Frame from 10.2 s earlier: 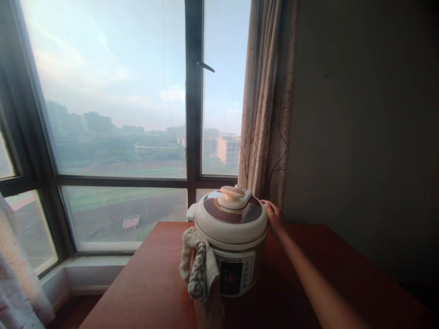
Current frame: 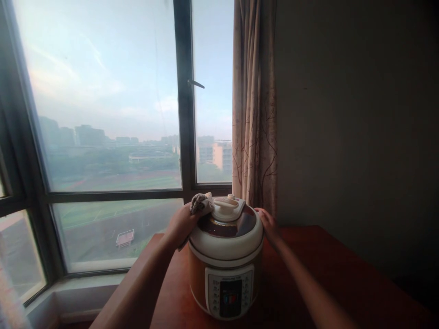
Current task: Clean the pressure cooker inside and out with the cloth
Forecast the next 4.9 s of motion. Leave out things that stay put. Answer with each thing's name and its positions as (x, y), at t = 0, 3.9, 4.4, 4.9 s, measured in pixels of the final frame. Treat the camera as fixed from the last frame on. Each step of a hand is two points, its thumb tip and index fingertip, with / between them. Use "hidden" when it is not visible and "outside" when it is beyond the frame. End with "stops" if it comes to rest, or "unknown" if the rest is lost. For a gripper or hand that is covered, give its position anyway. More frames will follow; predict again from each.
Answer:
patterned grey cloth: (199, 207) hidden hidden (268, 294)
left hand: (202, 210)/(203, 210) (185, 229)/(193, 218) stops

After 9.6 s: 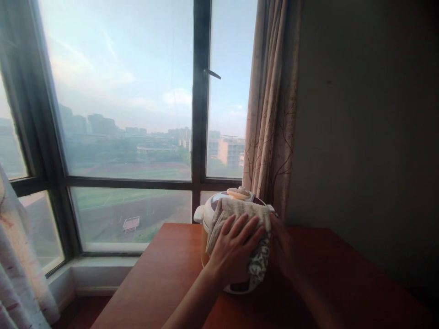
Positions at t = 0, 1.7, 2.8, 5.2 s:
patterned grey cloth: (244, 233) hidden (198, 209) hidden
cream and brown cooker lid: (232, 203) (232, 203) (235, 206) (326, 294)
right hand: (272, 235)/(268, 216) (274, 222)/(264, 212) (230, 187)/(235, 187) (309, 264)/(317, 256)

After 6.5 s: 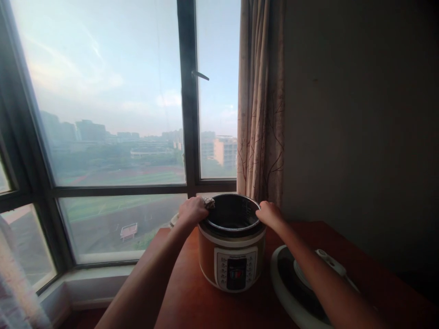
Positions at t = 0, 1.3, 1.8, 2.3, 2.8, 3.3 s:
patterned grey cloth: (206, 204) (206, 186) (183, 195) (178, 287) (183, 287) (188, 278)
dark metal inner pot: (232, 214) (231, 196) (232, 201) (237, 296) (233, 299) (235, 295)
orange pressure cooker body: (232, 256) (234, 222) stops
left hand: (205, 210)/(204, 207) (208, 191)/(206, 188) (193, 191)/(186, 180) (191, 283)/(190, 270) (194, 284)/(193, 274) (196, 276)/(196, 270)
right hand: (260, 212)/(258, 212) (253, 190)/(252, 192) (270, 188)/(270, 179) (282, 289)/(279, 274) (273, 288)/(271, 273) (272, 276)/(269, 266)

